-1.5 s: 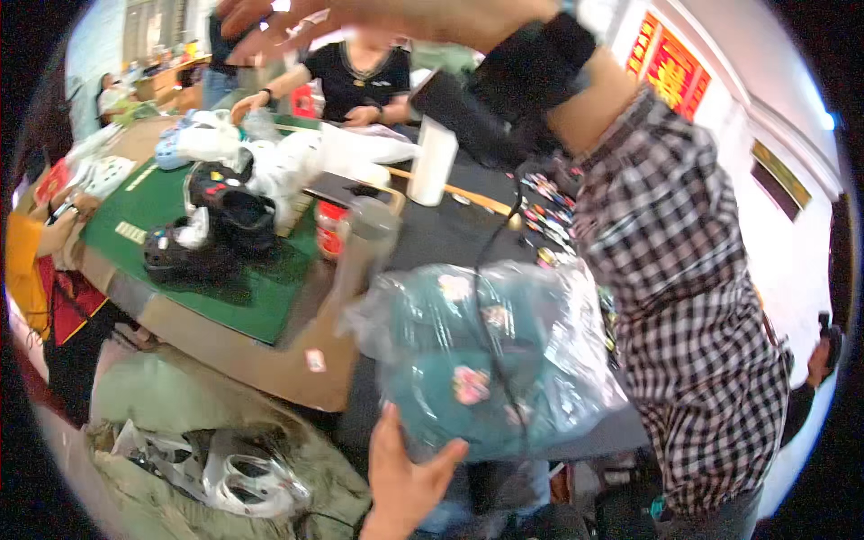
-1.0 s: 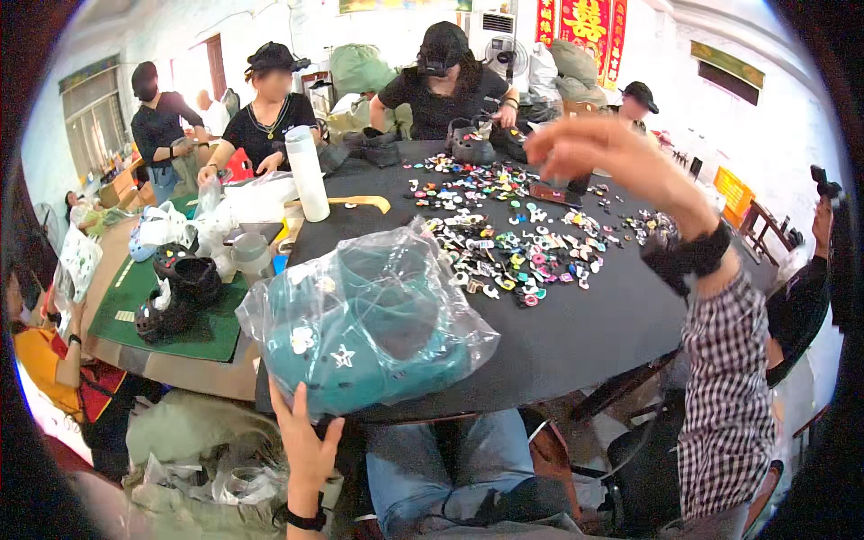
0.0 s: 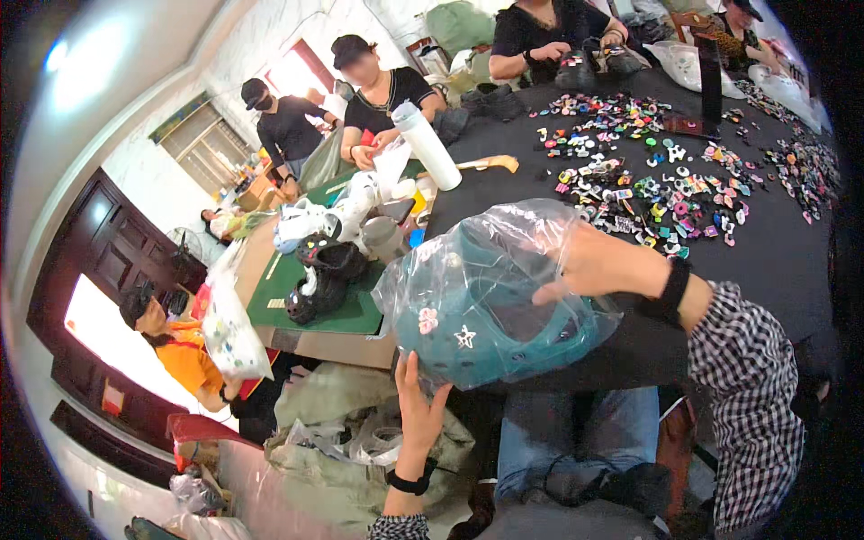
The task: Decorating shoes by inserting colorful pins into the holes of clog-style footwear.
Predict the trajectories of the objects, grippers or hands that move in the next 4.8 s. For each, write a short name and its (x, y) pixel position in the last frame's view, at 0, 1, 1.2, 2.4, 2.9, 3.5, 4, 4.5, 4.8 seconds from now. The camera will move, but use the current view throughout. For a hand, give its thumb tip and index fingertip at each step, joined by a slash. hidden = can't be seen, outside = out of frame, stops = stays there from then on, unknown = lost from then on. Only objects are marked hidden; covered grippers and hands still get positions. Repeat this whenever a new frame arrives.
teal clog with butterfly and star charms: (483, 327) (596, 374) (617, 388) (605, 399) (604, 371) (498, 330) (501, 342) stops
teal clog with butterfly and soccer ball charms: (493, 263) (604, 266) (630, 256) (632, 259) (632, 261) (578, 284) (587, 322) (603, 330) (599, 333)
clear plastic bag: (489, 290) (491, 327) (389, 355) (293, 261) (310, 267) (320, 288) stops
left hand: (439, 385)/(408, 352) (405, 393)/(395, 365) (317, 411)/(309, 398) (329, 299)/(330, 288) (344, 312)/(333, 293) (427, 382)/(416, 343) (493, 366)/(481, 302) (473, 426)/(493, 394) (561, 423)/(527, 386)
right hand: (547, 291)/(537, 259) (690, 317)/(669, 291) (705, 318)/(689, 287) (697, 316)/(679, 299) (688, 305)/(675, 294) (565, 372)/(553, 357) (538, 444)/(528, 426) (537, 466)/(522, 447) (544, 469)/(522, 452)

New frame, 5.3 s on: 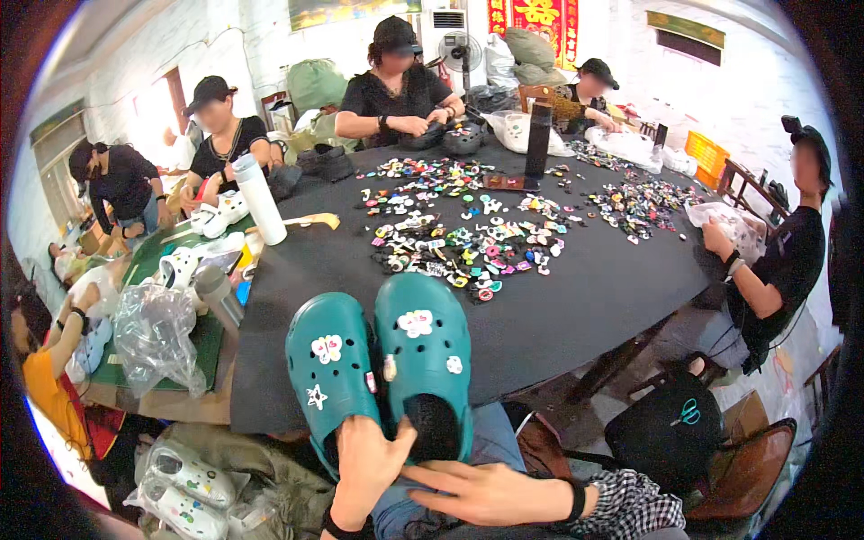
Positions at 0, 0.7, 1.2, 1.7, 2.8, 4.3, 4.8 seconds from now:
teal clog with butterfly and star charms: (335, 378) (290, 398) (298, 394) (293, 394) (291, 391) hidden (287, 383)
teal clog with butterfly and soccer ball charms: (424, 362) (378, 383) (386, 386) (381, 388) (380, 389) hidden (375, 384)
left hand: (403, 423)/(370, 387) (377, 441)/(355, 449) (372, 450)/(349, 425) (367, 450)/(335, 421) (374, 443)/(348, 460) unknown
right hand: (450, 498)/(415, 483) (437, 420)/(427, 362) (505, 255)/(496, 252) (508, 259)/(509, 253) (523, 261)/(517, 258) (529, 277)/(528, 274) (515, 230)/(504, 230)

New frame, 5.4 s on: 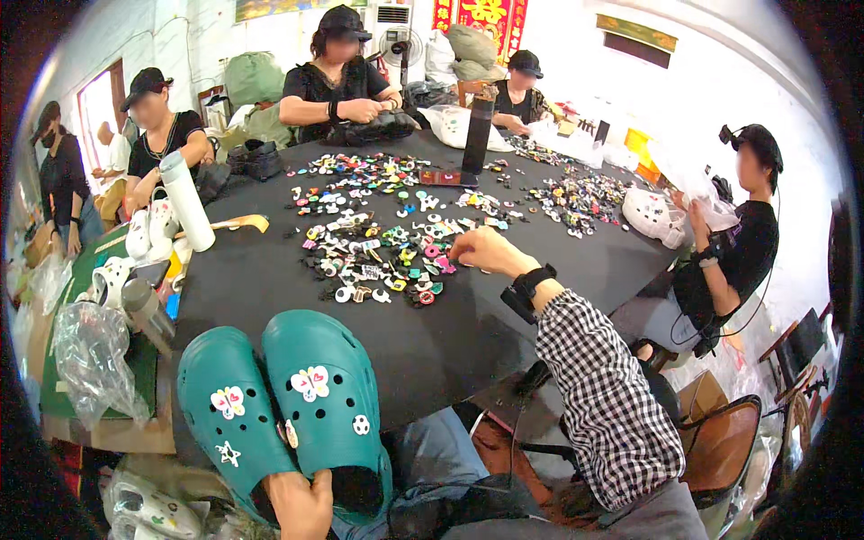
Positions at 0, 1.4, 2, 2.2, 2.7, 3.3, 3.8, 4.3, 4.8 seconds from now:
left hand: (328, 475)/(302, 478) (323, 473)/(295, 466) (339, 472)/(315, 492) (341, 471)/(317, 489) (336, 469)/(313, 481) (333, 474)/(310, 490) (322, 495)/(292, 471) (319, 497)/(293, 471) (315, 490)/(286, 454)
right hand: (465, 256)/(456, 254) (459, 242)/(456, 242) (458, 255)/(461, 244) (457, 254)/(464, 245) (453, 268)/(463, 264) (383, 252)/(368, 254) (389, 262)/(382, 265) (349, 267)/(341, 262) (409, 246)/(403, 242)

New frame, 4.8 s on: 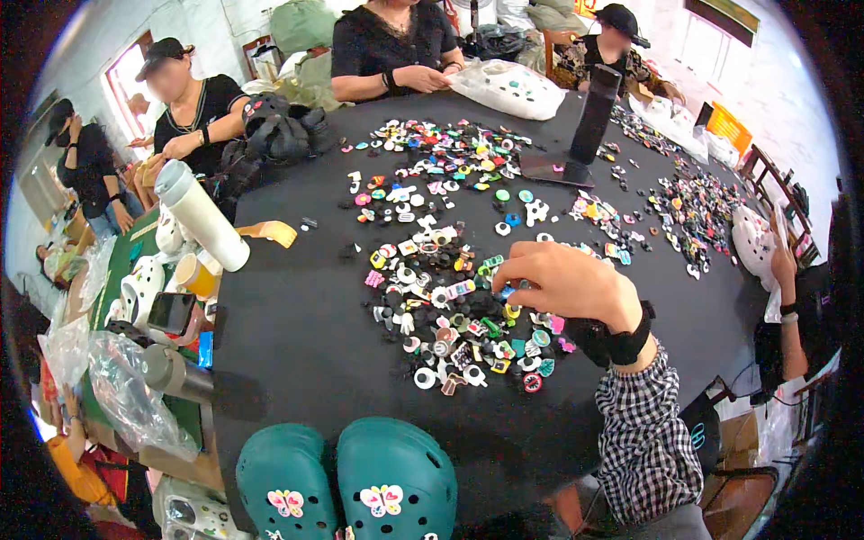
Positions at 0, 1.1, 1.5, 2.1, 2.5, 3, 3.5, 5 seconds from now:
teal clog with butterfly and star charms: (286, 490) (279, 488) (278, 483) (280, 475) (279, 472) (281, 470) (279, 466) (291, 455)
teal clog with butterfly and soccer ball charms: (396, 486) (387, 486) (384, 487) (384, 481) (381, 478) (379, 478) (379, 476) (403, 462)
pink shoe charm: (555, 324) (555, 324) (555, 324) (555, 324) (555, 324) (555, 324) (570, 358) (576, 392)
purple shoe charm: hidden hidden hidden (584, 317) (600, 352) (609, 350) hidden (584, 387)
left hand: outside/(348, 533) outside/(333, 527) outside/(327, 528) outside/(327, 524) outside outside/(326, 521) outside/(326, 523) (370, 517)/(325, 535)
right hand: (513, 302)/(503, 291) (475, 295)/(460, 286) (477, 329)/(469, 315) (597, 346)/(581, 332) (596, 359)/(584, 339) (599, 357)/(588, 338) (563, 359)/(571, 344) (573, 398)/(578, 381)

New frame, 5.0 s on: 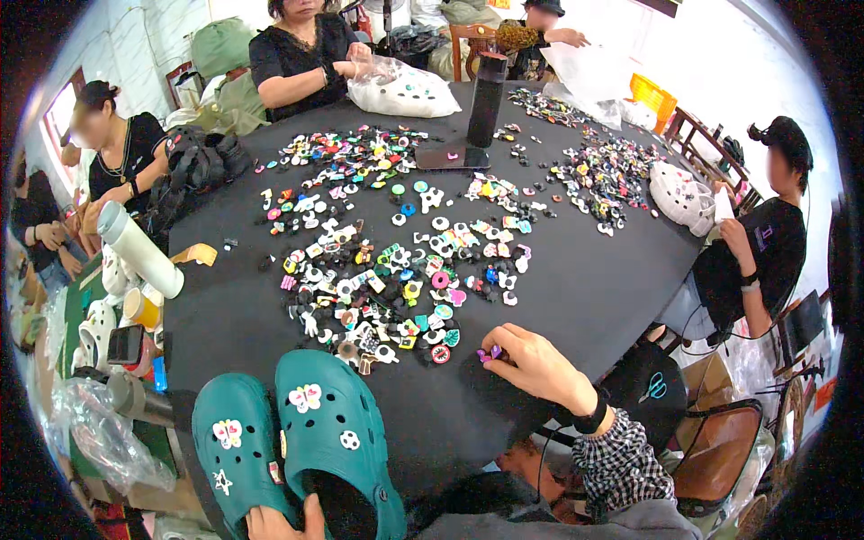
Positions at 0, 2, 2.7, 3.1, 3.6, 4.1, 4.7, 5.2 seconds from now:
teal clog with butterfly and soccer ball charms: (335, 443) (322, 449) (325, 462) (331, 455) (353, 453) (351, 459) (345, 472) (351, 466)
pink shoe charm: (486, 356) hidden (452, 305) (350, 390) (318, 463) (329, 482) (331, 489) (342, 478)
left hand: (316, 498)/(285, 524) (277, 522)/(307, 521) (278, 525)/(301, 526) (326, 517)/(337, 524) (358, 512)/(372, 521) (363, 512)/(377, 523) (356, 516)/(377, 517) (336, 520)/(371, 523)
right hand: (488, 363)/(489, 347) (481, 292)/(472, 285) (453, 307)/(455, 293) (367, 395)/(352, 379) (330, 459)/(316, 447) (343, 479)/(334, 468) (345, 487)/(326, 470) (352, 474)/(261, 416)

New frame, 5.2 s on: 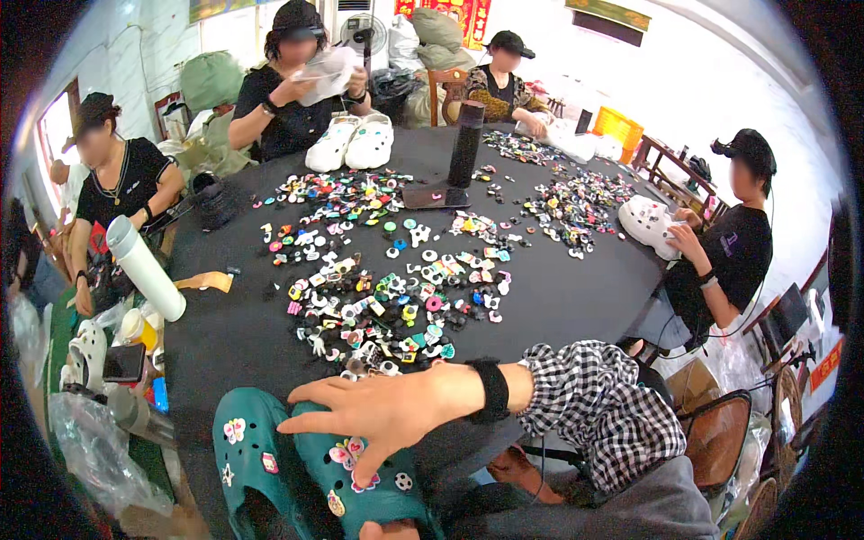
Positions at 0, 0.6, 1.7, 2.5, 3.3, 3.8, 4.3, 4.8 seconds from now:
pink shoe charm: (365, 479) (348, 480) (340, 482) (343, 480) (346, 482) (349, 483) (360, 478) (365, 483)
left hand: (351, 534)/(386, 533) (324, 516)/outside (312, 532)/outside (337, 516)/(381, 532) (357, 525)/outside (367, 522)/outside (360, 530)/outside (354, 538)/outside
right hand: (372, 477)/(283, 424) (356, 476)/(286, 427) (485, 285)/(473, 281) (471, 289)/(463, 284) (462, 293)/(457, 292) (454, 299)/(448, 296) (431, 306)/(418, 288) (371, 325)/(359, 312)

